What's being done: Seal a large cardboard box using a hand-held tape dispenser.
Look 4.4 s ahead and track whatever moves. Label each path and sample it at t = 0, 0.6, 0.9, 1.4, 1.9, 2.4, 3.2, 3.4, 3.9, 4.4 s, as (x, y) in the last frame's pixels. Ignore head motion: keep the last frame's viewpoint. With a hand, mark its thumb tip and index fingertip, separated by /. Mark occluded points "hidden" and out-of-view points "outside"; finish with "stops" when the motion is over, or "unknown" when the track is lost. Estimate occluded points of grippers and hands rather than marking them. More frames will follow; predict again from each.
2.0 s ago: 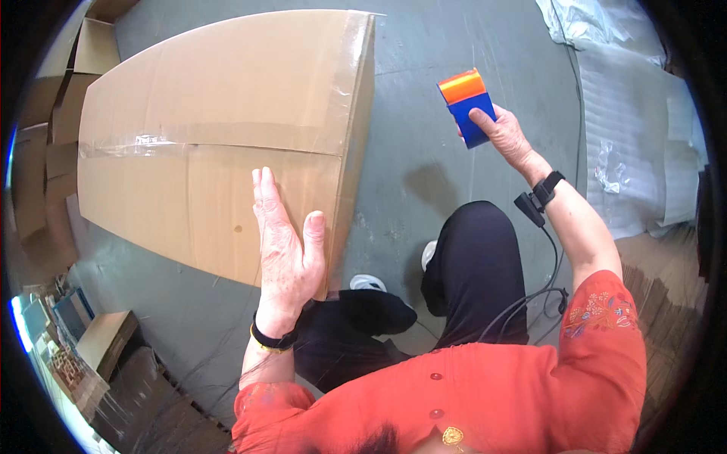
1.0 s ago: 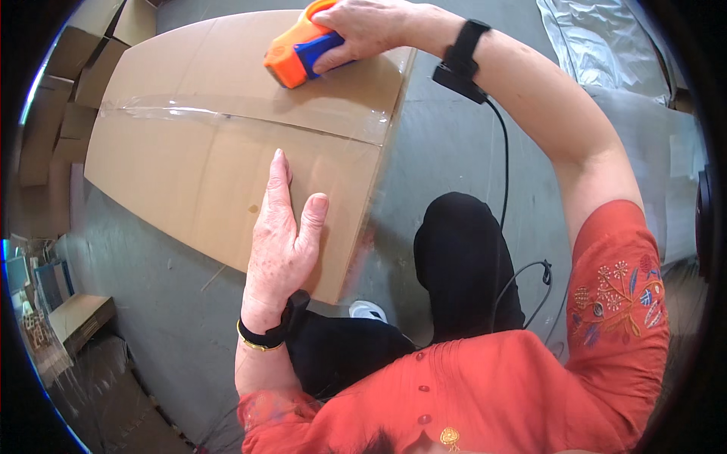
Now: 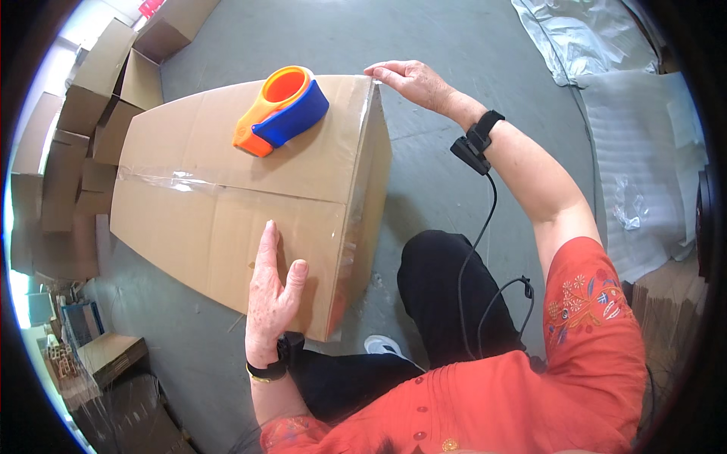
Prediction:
right hand: (375, 71)/(368, 74) (379, 55)/(364, 70) (367, 60)/(357, 78) (375, 76)/(377, 80) (378, 78)/(380, 83) (381, 91)/(384, 83) (385, 160)/(386, 161) (368, 175)/(364, 179) (397, 161)/(393, 162) (377, 208)/(367, 218)

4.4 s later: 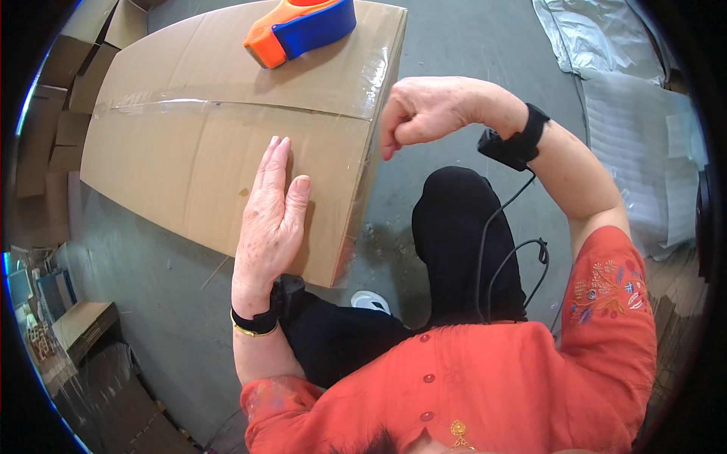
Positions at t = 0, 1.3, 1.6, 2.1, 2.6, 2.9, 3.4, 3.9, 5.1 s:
left hand: (303, 176)/(283, 143) (294, 169)/(282, 137) (296, 169)/(284, 137) (297, 164)/(286, 130) (304, 151)/(291, 119) (300, 151)/(291, 121) (299, 152)/(288, 123) (253, 187)/(241, 152) (352, 278)/(350, 284)
right hand: (406, 136)/(390, 148) (391, 193)/(386, 192) (367, 218)/(359, 219) (361, 263)/(348, 264) (390, 220)/(385, 216) (358, 272)/(355, 270) (372, 226)/(372, 218) (358, 253)/(311, 237) (354, 263)/(278, 240)

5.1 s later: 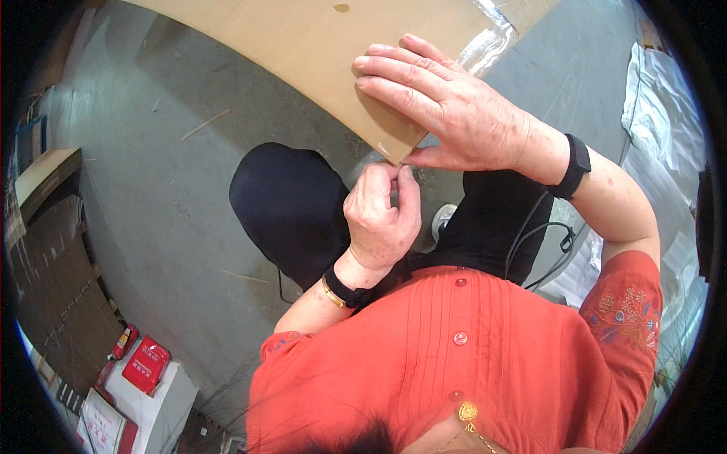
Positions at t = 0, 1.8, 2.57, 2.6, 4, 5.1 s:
left hand: (404, 170)/(400, 176) (409, 156)/(380, 162) (368, 157)/(374, 107) (369, 157)/(374, 107) (352, 163)/(363, 111) (399, 165)/(358, 93)
right hand: (416, 154)/(362, 80) (417, 140)/(371, 96) (457, 91)/(438, 10) (462, 87)/(443, 6) outside outside

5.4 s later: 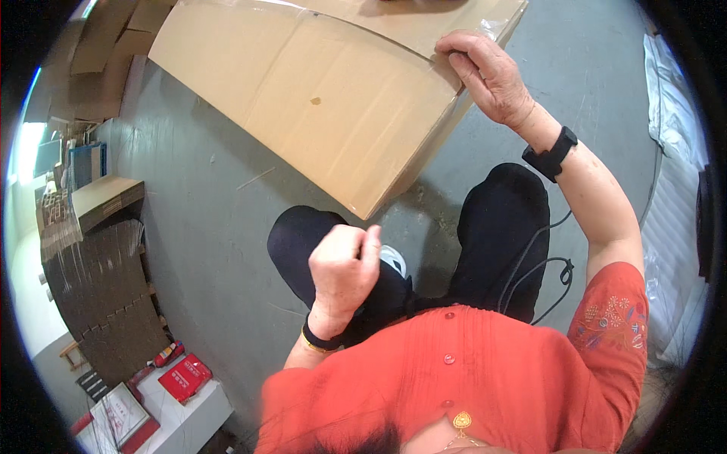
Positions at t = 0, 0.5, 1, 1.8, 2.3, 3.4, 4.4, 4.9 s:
orange and blue tape dispenser: outside outside outside outside outside (564, 325) (131, 29) (133, 14)
left hand: (373, 231)/(365, 241) (384, 218)/(381, 205) (411, 197)/(417, 193) (398, 175)/(404, 168) (452, 244)/(440, 257) (308, 373)/(289, 349) (150, 258)/(151, 267) (123, 122)/(126, 132)
right hand: (455, 57)/(445, 46) (451, 64)/(445, 48) outside (459, 8)/outside (466, 20)/outside (550, 386)/(595, 346) (120, 53)/(134, 35) (119, 27)/(135, 25)

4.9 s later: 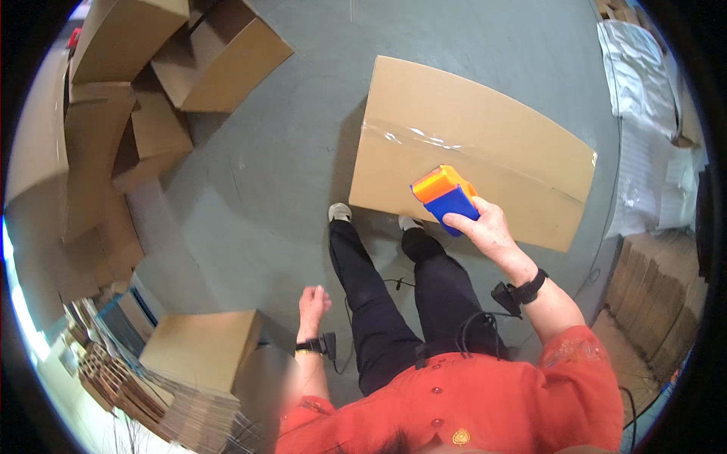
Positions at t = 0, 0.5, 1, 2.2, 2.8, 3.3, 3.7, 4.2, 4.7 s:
orange and blue tape dispenser: (445, 197) (417, 203) (396, 205) (382, 123) (354, 117) (343, 183) stops
left hand: (318, 285)/(322, 291) (336, 128)/(343, 134) (381, 147)/(387, 169) (382, 90)/(380, 98) (374, 78)/(370, 82) (380, 52)/(371, 55) (376, 56)/(367, 59) (378, 53)/(369, 57) (378, 60)/(369, 64)
right hand: (448, 219)/(455, 210) (413, 219)/(422, 213) (393, 224)/(407, 224) (386, 121)/(384, 138) (352, 115)/(356, 131) (342, 176)/(343, 195) stops

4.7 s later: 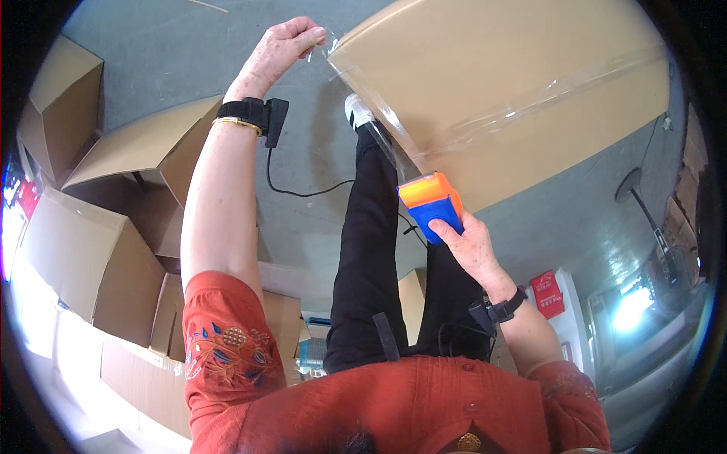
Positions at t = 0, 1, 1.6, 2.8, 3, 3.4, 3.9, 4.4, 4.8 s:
orange and blue tape dispenser: (432, 205) (428, 200) (425, 196) (426, 208) (425, 209) (426, 207) (426, 207) (429, 208) (445, 226)
left hand: (325, 30)/(320, 43) (321, 25)/(310, 16) (351, 54)/(328, 23) (326, 46)/(282, 11) (325, 48)/(279, 10) (320, 69)/(280, 26) (388, 107)/(349, 69) (397, 98)/(351, 59) (389, 90)/(341, 49)
right hand: (433, 222)/(438, 213) (431, 216)/(437, 209) (428, 212)/(437, 215) (429, 222)/(436, 216) (427, 223)/(440, 219) (428, 220)/(439, 219) (429, 220)/(441, 220) (428, 221)/(442, 216) (448, 242)/(459, 238)

